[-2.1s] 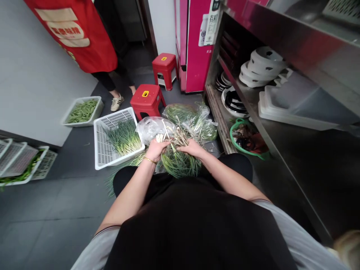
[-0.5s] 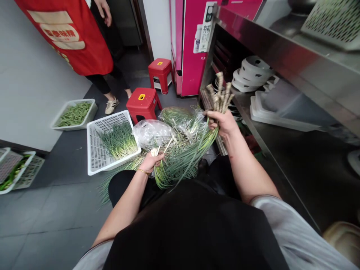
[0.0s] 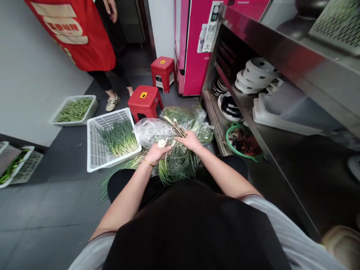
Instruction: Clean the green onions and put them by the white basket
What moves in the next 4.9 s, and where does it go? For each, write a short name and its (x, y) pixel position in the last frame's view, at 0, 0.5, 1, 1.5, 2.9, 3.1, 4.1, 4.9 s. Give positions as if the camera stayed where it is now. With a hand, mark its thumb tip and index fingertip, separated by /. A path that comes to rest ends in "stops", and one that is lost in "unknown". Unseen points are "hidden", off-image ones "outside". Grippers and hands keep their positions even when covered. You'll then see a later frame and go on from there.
bunch of peeled green onions: (163, 158) (158, 159) (161, 156) (161, 151) (150, 155) (165, 155) (151, 155) (161, 155)
bunch of unpeeled green onions: (184, 140) (202, 124) (184, 146) (191, 147) (192, 146) (184, 145) (199, 148) (195, 152)
left hand: (174, 147)/(171, 148) (167, 148)/(165, 149) (170, 141)/(167, 141) (170, 135)/(167, 138) (162, 141)/(158, 140) (179, 145)/(174, 144) (158, 141)/(154, 142) (171, 146)/(169, 141)
right hand: (174, 139)/(178, 141) (191, 119)/(195, 123) (173, 146)/(175, 146) (181, 148)/(181, 146) (182, 140)/(184, 139) (175, 137)/(174, 136) (190, 141)/(190, 142) (184, 149)/(183, 151)

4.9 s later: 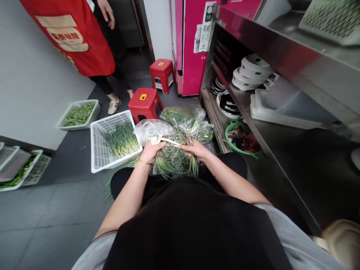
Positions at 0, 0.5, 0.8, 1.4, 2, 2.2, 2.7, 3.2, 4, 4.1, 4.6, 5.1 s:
bunch of peeled green onions: (158, 154) (154, 156) (148, 155) (154, 159) (145, 154) (156, 157) (164, 161) (166, 161) (155, 162) (156, 161) (151, 145) (145, 140)
bunch of unpeeled green onions: (191, 151) (181, 152) (198, 142) (184, 141) (183, 144) (182, 145) (180, 149) (180, 151) (185, 137) (183, 136) (197, 90) (176, 140)
left hand: (167, 145)/(166, 141) (156, 140)/(153, 142) (152, 140)/(151, 139) (158, 146)/(158, 146) (148, 138)/(147, 148) (161, 140)/(157, 147) (174, 153)/(170, 151) (174, 149)/(169, 151) (158, 152)/(156, 151) (158, 151)/(156, 150) (154, 138)/(152, 138) (150, 134)/(149, 136)
right hand: (180, 148)/(180, 150) (171, 148)/(171, 149) (189, 135)/(188, 134) (173, 135)/(176, 139) (178, 132)/(174, 132) (176, 133)/(171, 131) (166, 138)/(169, 143) (169, 142)/(174, 144) (182, 122)/(182, 123) (180, 122)/(180, 123) (189, 79)/(188, 84) (169, 139)/(172, 138)

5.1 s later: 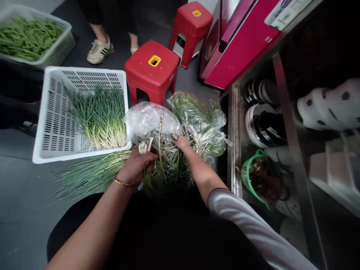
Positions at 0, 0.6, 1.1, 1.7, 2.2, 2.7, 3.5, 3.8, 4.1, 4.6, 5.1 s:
bunch of peeled green onions: (148, 165) (161, 176) (159, 203) (186, 232) outside (193, 222) (174, 250) (167, 243) (161, 237) (188, 244) (183, 233)
bunch of unpeeled green onions: (183, 146) (195, 169) (264, 236) (240, 230) (250, 227) (241, 230) (227, 235) (219, 230) (239, 241) (238, 237) (224, 232)
left hand: (160, 155)/(158, 155) (175, 161)/(165, 163) (177, 183)/(170, 183) (212, 210)/(202, 184) (209, 261)/(183, 241) (201, 213)/(202, 218) (206, 225)/(187, 216) unknown
right hand: (173, 142)/(177, 141) (183, 163)/(184, 159) (245, 227)/(247, 220) (233, 235)/(234, 235) (244, 205)/(230, 200) unknown

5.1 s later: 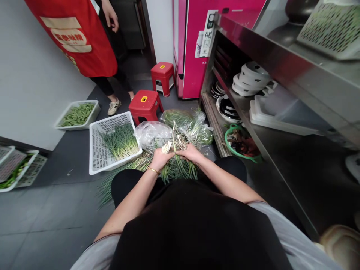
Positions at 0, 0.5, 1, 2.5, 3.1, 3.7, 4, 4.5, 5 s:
bunch of peeled green onions: (165, 160) (163, 163) (166, 159) hidden (159, 155) (163, 161) (163, 160) (152, 160) (151, 160)
bunch of unpeeled green onions: (183, 153) (196, 146) (189, 147) (169, 155) (182, 153) (178, 148) (178, 150) (202, 154) (210, 152)
right hand: (175, 153)/(180, 154) (186, 141)/(187, 142) (181, 143)/(185, 143) (162, 156)/(157, 150) (173, 147)/(175, 147) (170, 141)/(172, 140) (170, 149)/(174, 148) (193, 152)/(197, 151) (200, 151)/(204, 150)

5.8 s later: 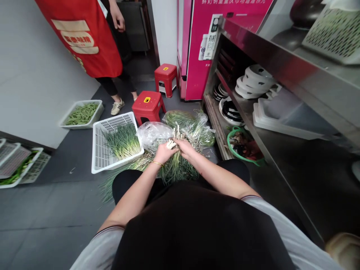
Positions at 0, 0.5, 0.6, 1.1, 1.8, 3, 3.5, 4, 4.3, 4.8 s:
bunch of peeled green onions: (168, 157) (164, 161) (162, 160) (160, 158) (160, 165) (162, 158) (158, 157) (154, 152) (155, 152) (165, 163)
bunch of unpeeled green onions: (181, 149) (184, 150) (188, 148) (181, 153) (189, 150) (177, 144) (182, 149) stops
left hand: (180, 151)/(176, 147) (173, 148)/(169, 151) (170, 145)/(169, 149) (168, 146)/(169, 145) (171, 159)/(165, 157) (172, 152)/(167, 149) (168, 143)/(163, 143) (164, 138)/(159, 138) (164, 138)/(164, 137) (177, 154)/(171, 152)
right hand: (172, 137)/(172, 137) (178, 138)/(176, 139) (182, 137)/(181, 139) (170, 152)/(174, 150) (180, 142)/(186, 142) (170, 139)/(174, 142) (173, 149)/(175, 147) unknown

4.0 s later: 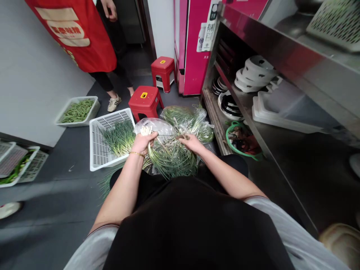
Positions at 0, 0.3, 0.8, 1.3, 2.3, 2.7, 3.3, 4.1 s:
bunch of peeled green onions: (150, 149) (151, 148) (162, 160) (160, 165) (166, 155) (164, 156) (157, 157) (161, 153)
bunch of unpeeled green onions: (179, 145) (178, 144) (179, 145) (198, 135) (183, 135) (181, 142) (187, 139) (186, 144)
left hand: (160, 134)/(155, 135) (160, 134)/(160, 133) (174, 151)/(168, 149) (168, 158)/(165, 157) (175, 144)/(172, 144) (173, 147)/(169, 146) (163, 143)/(161, 146) (171, 142)/(167, 141)

